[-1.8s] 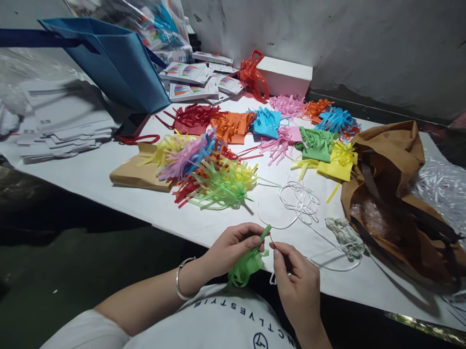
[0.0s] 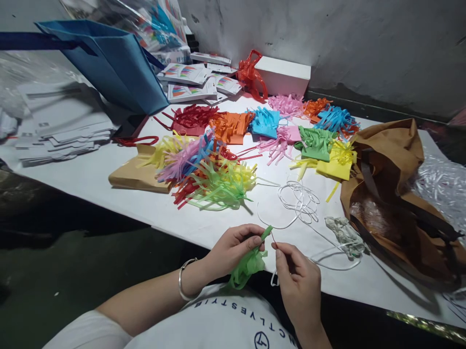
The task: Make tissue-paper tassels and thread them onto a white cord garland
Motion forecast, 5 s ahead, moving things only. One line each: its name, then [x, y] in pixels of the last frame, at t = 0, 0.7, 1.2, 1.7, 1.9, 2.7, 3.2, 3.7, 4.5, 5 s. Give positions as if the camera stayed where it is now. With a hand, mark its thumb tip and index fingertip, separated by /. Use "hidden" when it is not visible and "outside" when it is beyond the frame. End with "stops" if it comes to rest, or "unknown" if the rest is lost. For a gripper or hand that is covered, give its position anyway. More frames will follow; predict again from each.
green tissue tassel: [248, 266] [248, 264] [249, 265] [248, 269] [234, 243] [248, 266] stops
yellow tissue tassel: [235, 178] [235, 178] [235, 178] [235, 178] [235, 178] [262, 88] [252, 254] [253, 260] [248, 249] [243, 244]
pink tissue tassel: [183, 158] [183, 158] [183, 158] [183, 158] [183, 158] [183, 158] [183, 158] [183, 158] [183, 158] [210, 177]
threading needle: [275, 240] [269, 237] [270, 233] [273, 232] [300, 221] [306, 224] [279, 228] [275, 230] hidden hidden
left hand: [264, 239]/[268, 238] [263, 236]/[268, 234] [260, 245]/[275, 239] [265, 246]/[273, 245] [272, 262]/[280, 259] [273, 118]/[273, 118] [272, 217]/[271, 218] [274, 234]/[269, 231] [258, 244]/[262, 242] [210, 108]/[208, 109]
right hand: [279, 252]/[272, 249] [275, 252]/[267, 243] [272, 244]/[268, 234] [273, 240]/[270, 241] [326, 223]/[322, 227] [306, 231]/[301, 229] [280, 240]/[272, 241] [279, 242]/[273, 246] [354, 210]/[340, 210] unknown

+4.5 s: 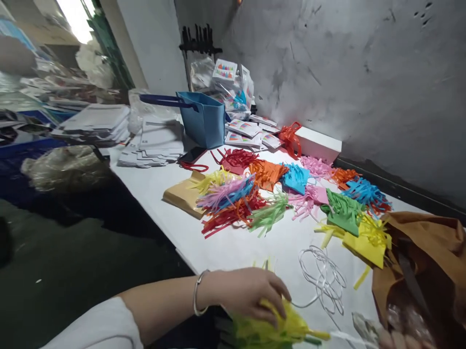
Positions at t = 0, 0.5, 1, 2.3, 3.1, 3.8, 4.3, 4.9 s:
pink tissue tassel: [222, 192] [241, 216] [276, 262] [276, 275] [274, 269] [274, 266] [314, 286] [314, 286]
red tissue tassel: [226, 217] [226, 217] [226, 217] [226, 217] [226, 217] [226, 217] [258, 202] [276, 282]
white cord: [323, 279] hidden hidden [333, 281] [327, 274] [328, 271] [330, 273] [334, 277]
left hand: [282, 318]/[285, 317] [262, 163]/[260, 162] [294, 271]/[298, 261] [297, 312]/[305, 317] [292, 292]/[293, 294] [294, 305]/[301, 311] [258, 198]/[258, 200] [302, 286]/[314, 277]

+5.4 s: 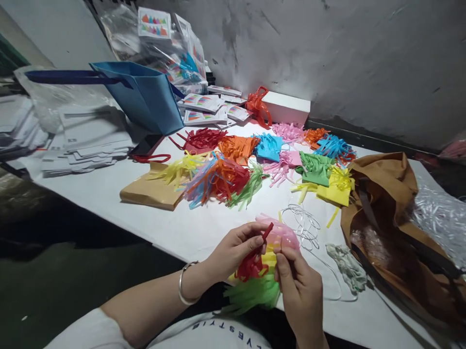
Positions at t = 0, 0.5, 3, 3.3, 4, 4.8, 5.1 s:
red tissue tassel: [252, 262] [253, 265] [330, 227] stops
blue tissue tassel: [202, 179] [202, 179] [223, 169] [223, 167] [224, 164] [194, 171] [190, 178]
white cord: [304, 227] [303, 228] hidden [331, 285] [340, 283] [305, 262] [304, 261]
threading needle: [280, 244] [273, 247] hidden [256, 243] [256, 243] [255, 248] [253, 246]
left hand: [264, 238]/[269, 232] [266, 245]/[269, 238] [231, 168]/[236, 169] unknown
right hand: [279, 258]/[272, 257] [273, 259]/[267, 266] unknown

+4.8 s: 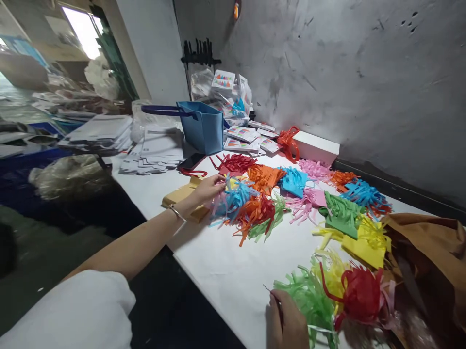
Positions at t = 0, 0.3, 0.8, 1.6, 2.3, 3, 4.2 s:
blue tissue tassel: [234, 198] [232, 205] [244, 196] [244, 196] [244, 196] [240, 204] [258, 295]
orange tissue tassel: [253, 213] [253, 213] [253, 206] [240, 229] [252, 273] [220, 216] [230, 332]
white cord: [328, 333] [326, 330] outside outside outside outside outside
threading needle: [269, 291] [267, 289] [273, 286] [286, 292] [289, 288] [292, 300] hidden
left hand: [227, 183]/[227, 181] [244, 193]/[248, 193] [264, 189]/[267, 187] [254, 214]/[255, 215] [263, 251]/[262, 253] [247, 196]/[250, 198] [268, 304]/[272, 310]
right hand: [273, 301]/[269, 297] [272, 300]/[267, 295] [279, 298]/[272, 294] [294, 305]/[286, 299] [294, 305]/[288, 299] [296, 319]/[293, 309] [273, 312]/[268, 310]

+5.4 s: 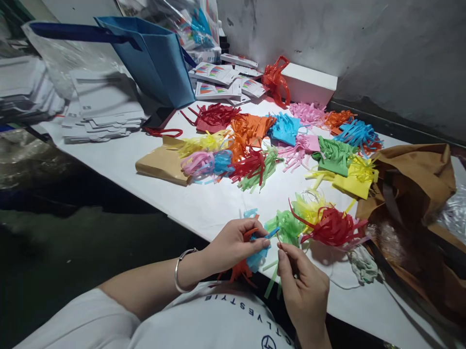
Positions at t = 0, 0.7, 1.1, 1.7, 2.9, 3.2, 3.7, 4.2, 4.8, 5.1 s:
blue tissue tassel: [256, 247] [252, 237] [252, 241] [254, 247] [262, 257] [261, 261] [260, 263] [259, 263] [258, 269] [261, 269]
orange tissue tassel: [240, 269] [244, 264] [233, 265] [231, 267] [237, 271] [235, 273] [234, 274] [234, 275] [249, 256] [240, 262]
white cord: [341, 274] [340, 275] [340, 275] [339, 277] [344, 278] [343, 277] [344, 279] [342, 278] [341, 280] [359, 286]
left hand: [271, 243]/[265, 242] [263, 240]/[265, 242] [263, 243]/[263, 245] [262, 242]/[265, 240] [268, 236]/[265, 238] [268, 237]/[266, 241] [268, 237]/[265, 244] [268, 243]/[265, 246] [267, 254]/[271, 258] [268, 248]/[275, 242]
right hand: [284, 255]/[279, 249] [283, 256]/[277, 253] [281, 256]/[275, 255] [281, 255]/[275, 256] [284, 252]/[276, 250] [283, 255]/[272, 253] [281, 257]/[271, 255] [280, 258]/[270, 259] [274, 249]/[268, 247] [317, 243]/[313, 243]

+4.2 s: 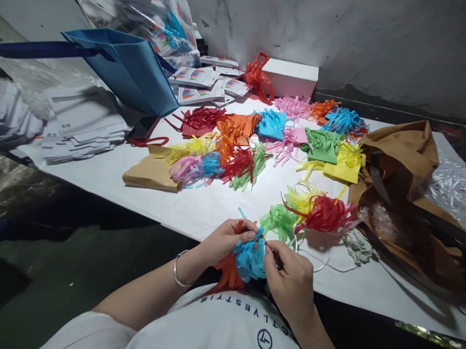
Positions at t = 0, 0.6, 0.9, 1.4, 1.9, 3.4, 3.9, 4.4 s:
yellow tissue tassel: [301, 201] [301, 201] [301, 201] [301, 201] [301, 201] [303, 210] hidden hidden
pink tissue tassel: [344, 226] [344, 226] [344, 226] [344, 226] [344, 226] [332, 220] [323, 197] [315, 175]
red tissue tassel: [327, 214] [327, 214] [327, 214] [327, 214] [327, 214] [326, 191] [320, 154] [311, 155]
blue tissue tassel: [250, 258] [251, 264] [256, 263] [256, 260] [256, 260] [281, 225] [293, 164] [290, 168]
orange tissue tassel: [229, 272] [243, 253] [235, 260] [228, 266] [231, 259] [262, 206] [279, 168] [291, 182]
white cord: [331, 261] [331, 262] [346, 266] [331, 263] [331, 263] hidden hidden hidden
left hand: [259, 237]/[257, 241] [259, 248]/[264, 252] [262, 243]/[268, 236] [260, 230]/[263, 236] [259, 228]/[260, 226] [308, 194]/[309, 197] [321, 183]/[333, 179] [236, 181]/[244, 180]
right hand: [272, 250]/[262, 253] [265, 242]/[260, 241] [305, 231]/[301, 231] [276, 238]/[270, 237] [269, 243]/[266, 246] unknown

